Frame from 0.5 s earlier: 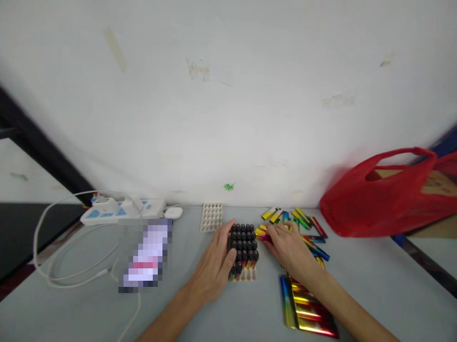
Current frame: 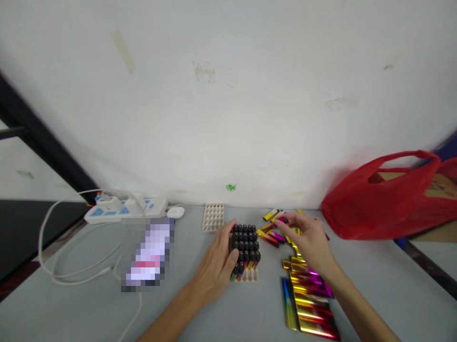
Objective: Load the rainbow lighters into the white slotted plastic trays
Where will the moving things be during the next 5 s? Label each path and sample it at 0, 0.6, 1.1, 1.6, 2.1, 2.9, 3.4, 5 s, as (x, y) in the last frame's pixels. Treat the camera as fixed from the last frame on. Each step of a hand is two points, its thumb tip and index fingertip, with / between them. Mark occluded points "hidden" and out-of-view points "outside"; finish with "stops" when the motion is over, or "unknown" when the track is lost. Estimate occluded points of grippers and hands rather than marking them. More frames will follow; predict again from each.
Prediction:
magenta and gold lighter: (275, 224) (282, 234) (276, 247) (276, 247) (278, 248) (271, 253) (273, 251) (273, 242)
right hand: (276, 220)/(276, 223) (287, 216)/(284, 248) (272, 231)/(276, 264) (271, 230)/(278, 261) (272, 231)/(280, 261) (267, 238)/(273, 266) (268, 235)/(276, 266) (274, 231)/(263, 249)

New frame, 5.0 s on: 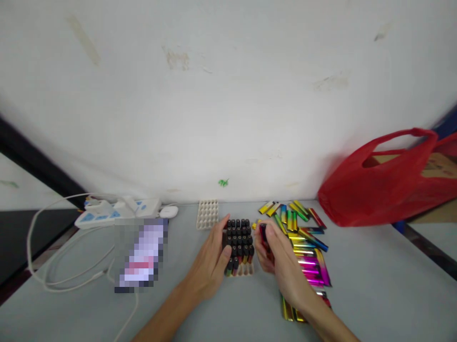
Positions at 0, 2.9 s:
magenta and gold lighter: (264, 236) (236, 268)
right hand: (265, 225)/(255, 243) (298, 256)/(295, 251)

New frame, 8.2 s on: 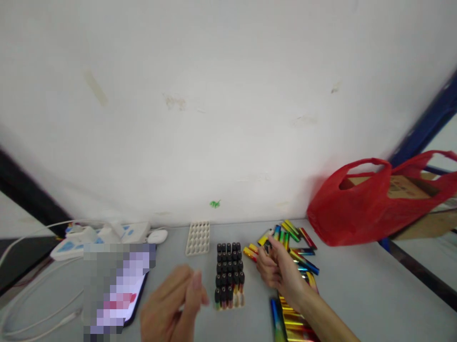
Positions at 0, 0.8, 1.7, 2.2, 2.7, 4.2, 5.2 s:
gold rainbow lighter: (268, 250) (261, 262) (262, 260) (262, 262) (259, 266) (250, 276) (234, 296)
left hand: (202, 286)/(205, 301) (206, 256)/(214, 244) (209, 259)/(218, 246) stops
right hand: (265, 235)/(273, 265) (255, 247)/(268, 275) (259, 243)/(268, 275) (256, 246)/(267, 275) (253, 249)/(264, 279) (253, 258)/(248, 264) (234, 305)/(232, 297)

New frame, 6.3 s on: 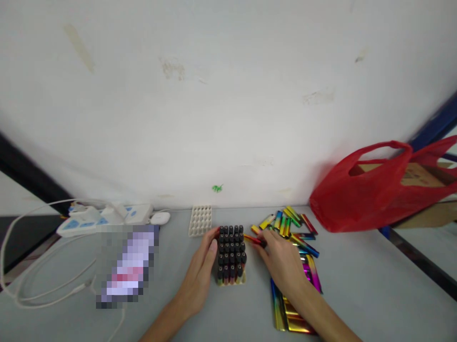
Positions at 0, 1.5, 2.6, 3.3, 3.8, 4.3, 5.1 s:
red and gold lighter: (255, 239) (268, 245) (262, 253) (262, 252) (261, 256) (263, 252) (251, 242)
right hand: (258, 243)/(257, 240) (264, 228)/(272, 258) (256, 238)/(265, 268) (259, 234)/(265, 266) (254, 241)/(264, 270) (256, 238)/(266, 267) (256, 238)/(252, 251)

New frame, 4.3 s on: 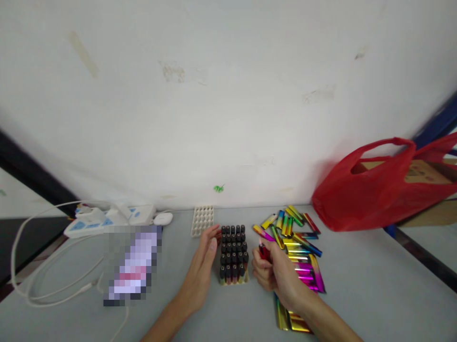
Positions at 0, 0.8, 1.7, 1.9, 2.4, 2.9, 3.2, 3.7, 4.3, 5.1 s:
white slotted tray filled with lighters: (233, 256) (233, 256) (233, 256) (233, 256) (233, 256) (233, 256) (234, 256) (234, 255) (234, 255) (233, 236)
red and gold lighter: (264, 252) (252, 242) (253, 273) (252, 273) (250, 273) (246, 273) hidden hidden hidden hidden
left hand: (214, 240)/(219, 229) (214, 240)/(220, 229) (213, 240)/(220, 229) (213, 240)/(221, 230) (213, 240)/(220, 230) (214, 241)/(220, 229) (241, 281)/(220, 223) (245, 285)/(219, 220) (232, 287)/(220, 222) (230, 257)/(219, 223)
right hand: (258, 237)/(268, 267) (257, 237)/(253, 251) (248, 286)/(250, 273) (248, 287)/(249, 274) (245, 287)/(247, 274) (248, 264)/(247, 250) (258, 267)/(249, 231) (245, 284)/(245, 229) (250, 286)/(249, 225) (250, 251)/(246, 219)

